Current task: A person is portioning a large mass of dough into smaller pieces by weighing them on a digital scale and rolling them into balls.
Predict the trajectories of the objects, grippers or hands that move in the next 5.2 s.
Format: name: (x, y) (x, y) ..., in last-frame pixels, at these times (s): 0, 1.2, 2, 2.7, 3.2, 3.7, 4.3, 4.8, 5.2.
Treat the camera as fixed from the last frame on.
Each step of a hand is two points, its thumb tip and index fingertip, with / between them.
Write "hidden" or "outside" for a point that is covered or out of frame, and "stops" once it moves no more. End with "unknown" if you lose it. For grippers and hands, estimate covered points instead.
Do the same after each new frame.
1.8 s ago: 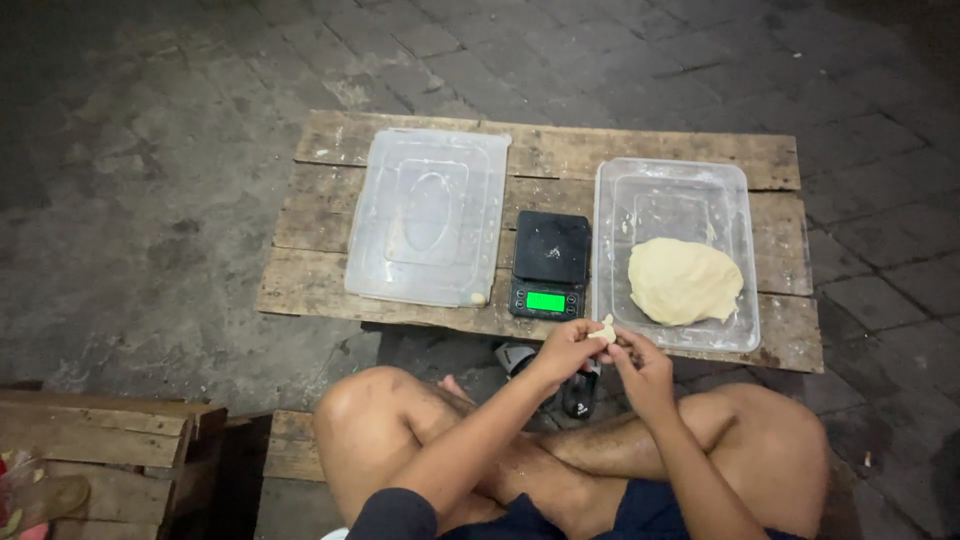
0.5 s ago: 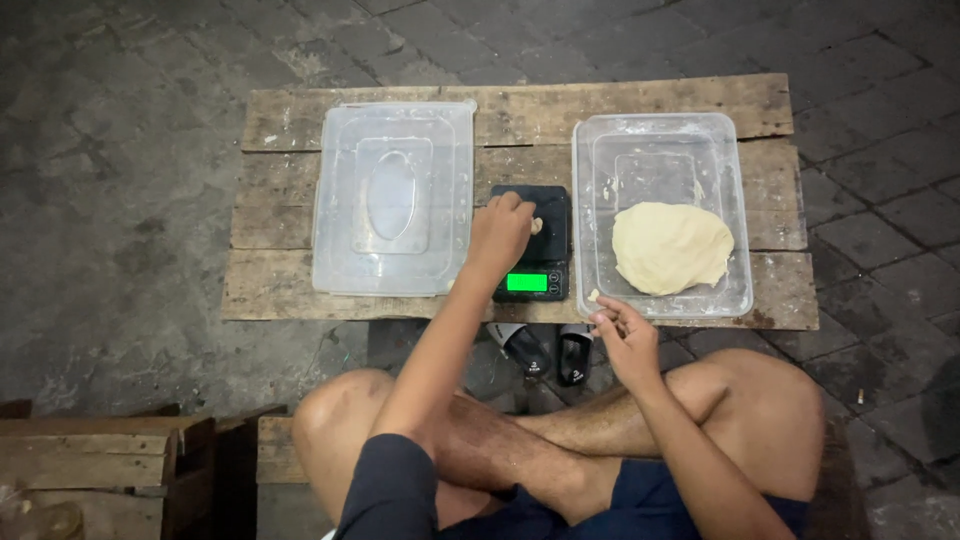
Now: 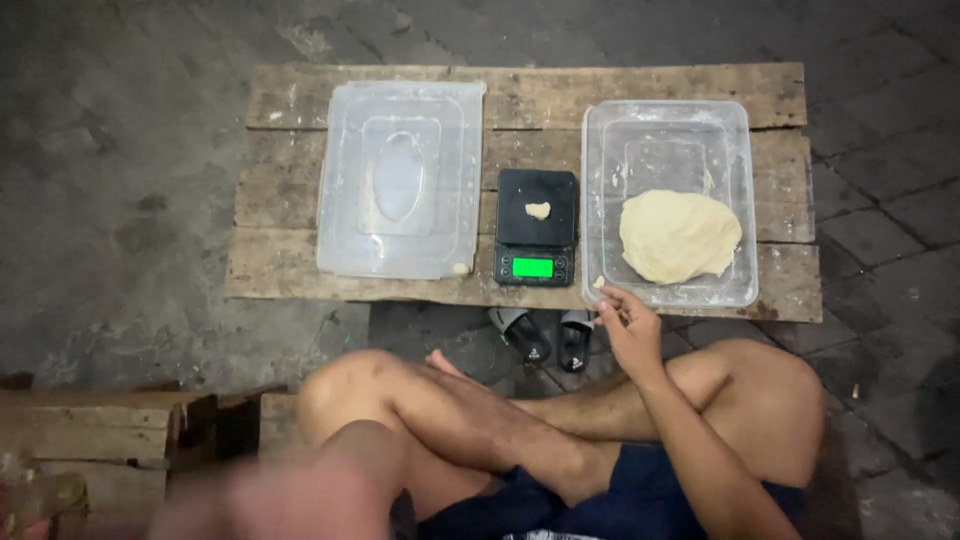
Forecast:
tiny dough scrap: (598, 282) (600, 288) hidden hidden (572, 257) (584, 283) (597, 314) stops
left hand: (456, 229)/(447, 212) (493, 278)/(501, 262) (605, 287)/(601, 291) (580, 307)/(575, 304) (504, 251)/(505, 255) (497, 242)/(497, 245) (597, 308)/(603, 314) stops
right hand: (603, 305)/(602, 291) (639, 303)/(650, 286) (756, 261)/(771, 249) (581, 314)/(579, 305) (581, 263)/(574, 260) (540, 207)/(549, 207) (598, 318)/(597, 305) (605, 309)/(608, 306) (597, 314)/(599, 306)

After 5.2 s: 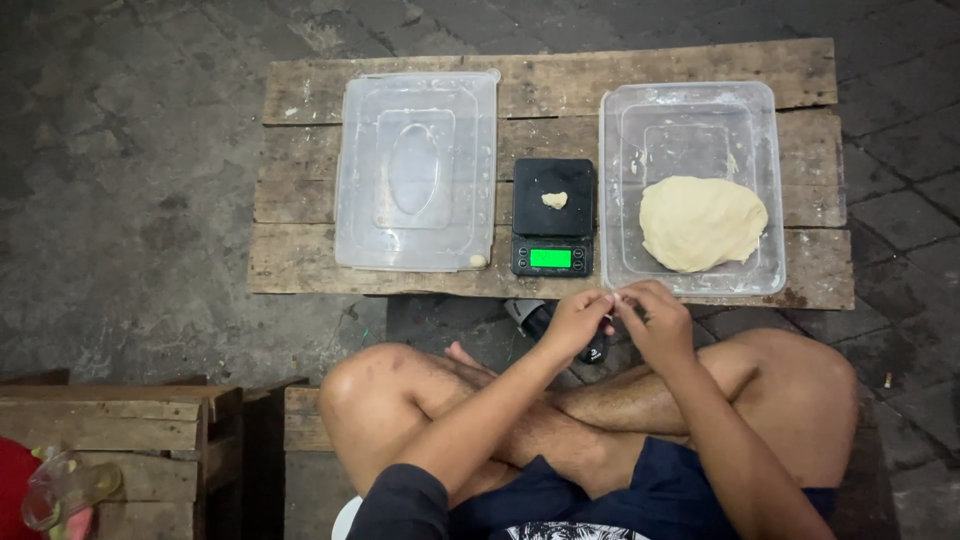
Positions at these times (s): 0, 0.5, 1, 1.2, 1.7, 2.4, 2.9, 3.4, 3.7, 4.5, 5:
small dough portion: (554, 199) (554, 199) (554, 199) (554, 199) (547, 199) (679, 224) (679, 241) (678, 258) (678, 269) hidden hidden
left hand: (614, 297)/(621, 299) (614, 289)/(618, 292) (604, 296)/(598, 305) (596, 311)/(589, 312) (597, 324)/(594, 330) (602, 265)/(603, 249) (663, 263)/(661, 219) (659, 230)/(652, 224) (656, 240)/(663, 240) (548, 287)/(588, 258) (576, 304)/(589, 291)
right hand: (617, 301)/(619, 293) (619, 295)/(612, 284) (614, 300)/(615, 297) (616, 277)/(616, 261) (551, 198)/(555, 199) (680, 225)/(682, 217) (728, 263)/(730, 252) (744, 262)/(724, 251) (700, 271)/(693, 258) (619, 330)/(637, 239) (567, 384)/(582, 278)

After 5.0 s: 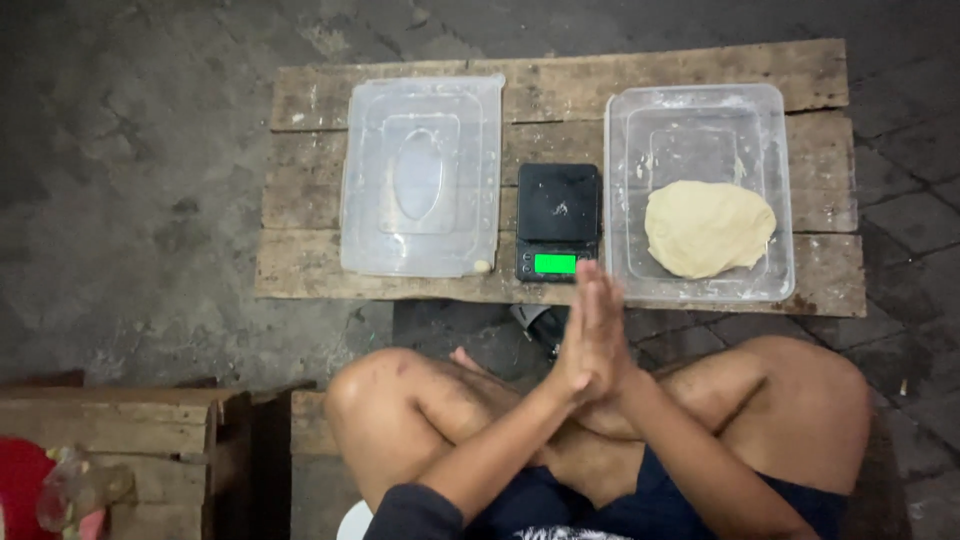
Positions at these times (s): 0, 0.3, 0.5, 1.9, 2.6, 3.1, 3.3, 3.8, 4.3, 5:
left hand: (584, 310)/(597, 296) (587, 307)/(583, 277) (575, 292)/(605, 272) (605, 319)/(611, 276) (611, 327)/(617, 291) (582, 391)/(599, 325) (624, 326)/(634, 304) (606, 332)/(622, 284) (593, 303)/(622, 303) (598, 309)/(607, 301)
right hand: (576, 393)/(591, 285) (587, 357)/(604, 277) (599, 357)/(627, 274) (586, 369)/(621, 287) (591, 372)/(623, 289) (593, 378)/(628, 298) (595, 360)/(645, 283) (590, 398)/(623, 304) (586, 413)/(592, 332) (714, 300)/(728, 253)

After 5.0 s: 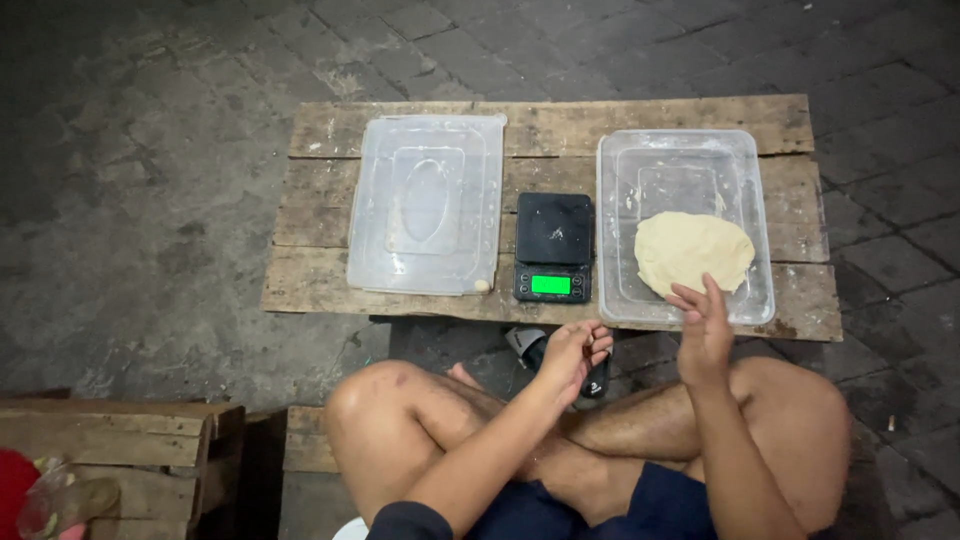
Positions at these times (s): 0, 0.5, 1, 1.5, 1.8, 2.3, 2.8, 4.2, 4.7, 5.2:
large dough mass: (693, 253) (693, 253) (693, 253) (693, 253) (693, 253) (693, 253) (693, 253) (687, 240) (698, 233) (705, 229)
small dough portion: hidden (576, 325) (542, 250) (539, 231) (465, 254) (475, 285) hidden (473, 282) stops
left hand: (591, 330)/(599, 323) (574, 312)/(582, 316) (553, 252)/(547, 242) (543, 236)/(541, 227) (467, 261)/(470, 249) (471, 292)/(478, 277) (475, 299)/(479, 279) (662, 329)/(648, 321) (668, 320)/(651, 310) (666, 316)/(658, 280)
right hand: (696, 316)/(708, 275) (660, 303)/(671, 268) (630, 303)/(643, 271) (626, 301)/(635, 271) (622, 304)/(631, 273) (623, 305)/(632, 274) (622, 306)/(631, 276) (692, 229)/(703, 213) (632, 249)/(657, 204) (669, 195)/(701, 192)

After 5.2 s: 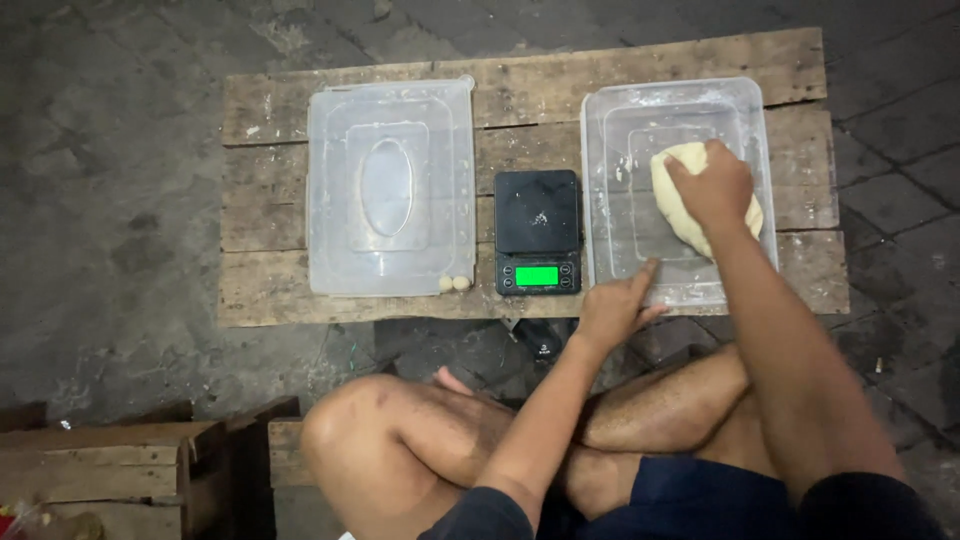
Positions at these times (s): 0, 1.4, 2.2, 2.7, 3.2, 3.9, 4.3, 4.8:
large dough mass: (702, 198) (702, 253) (700, 239) (685, 183) (698, 210) (689, 149) (698, 224) (696, 185)
left hand: (662, 309)/(653, 269) (665, 309)/(659, 287) (665, 306)/(643, 295) (673, 303)/(648, 298) (664, 298)/(640, 297) (672, 302)/(641, 295) (658, 299)/(634, 301) (669, 298)/(648, 293)
right hand: (662, 163)/(698, 156) (665, 293)/(752, 220) (731, 246)/(735, 213) (643, 154)/(673, 118) (638, 249)/(660, 195) (636, 79)/(673, 46) (632, 264)/(641, 214) (627, 180)/(653, 144)

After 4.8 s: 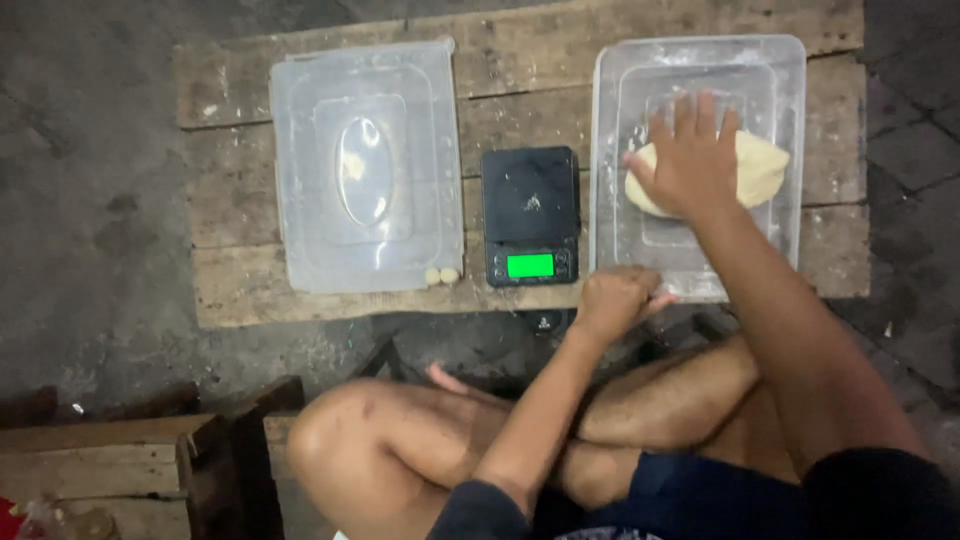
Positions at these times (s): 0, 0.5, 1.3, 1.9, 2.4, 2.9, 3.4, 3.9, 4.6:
large dough mass: (706, 172) (708, 179) (694, 201) (692, 223) (673, 249) (694, 198) (686, 185) (688, 193) (684, 195)
right hand: (628, 164)/(658, 120) (644, 135)/(685, 89) (692, 133)/(724, 92) (672, 242)/(719, 185) (645, 274)/(682, 201) (664, 195)/(736, 155) (629, 200)/(686, 145) (656, 174)/(706, 131) (698, 240)/(741, 213)

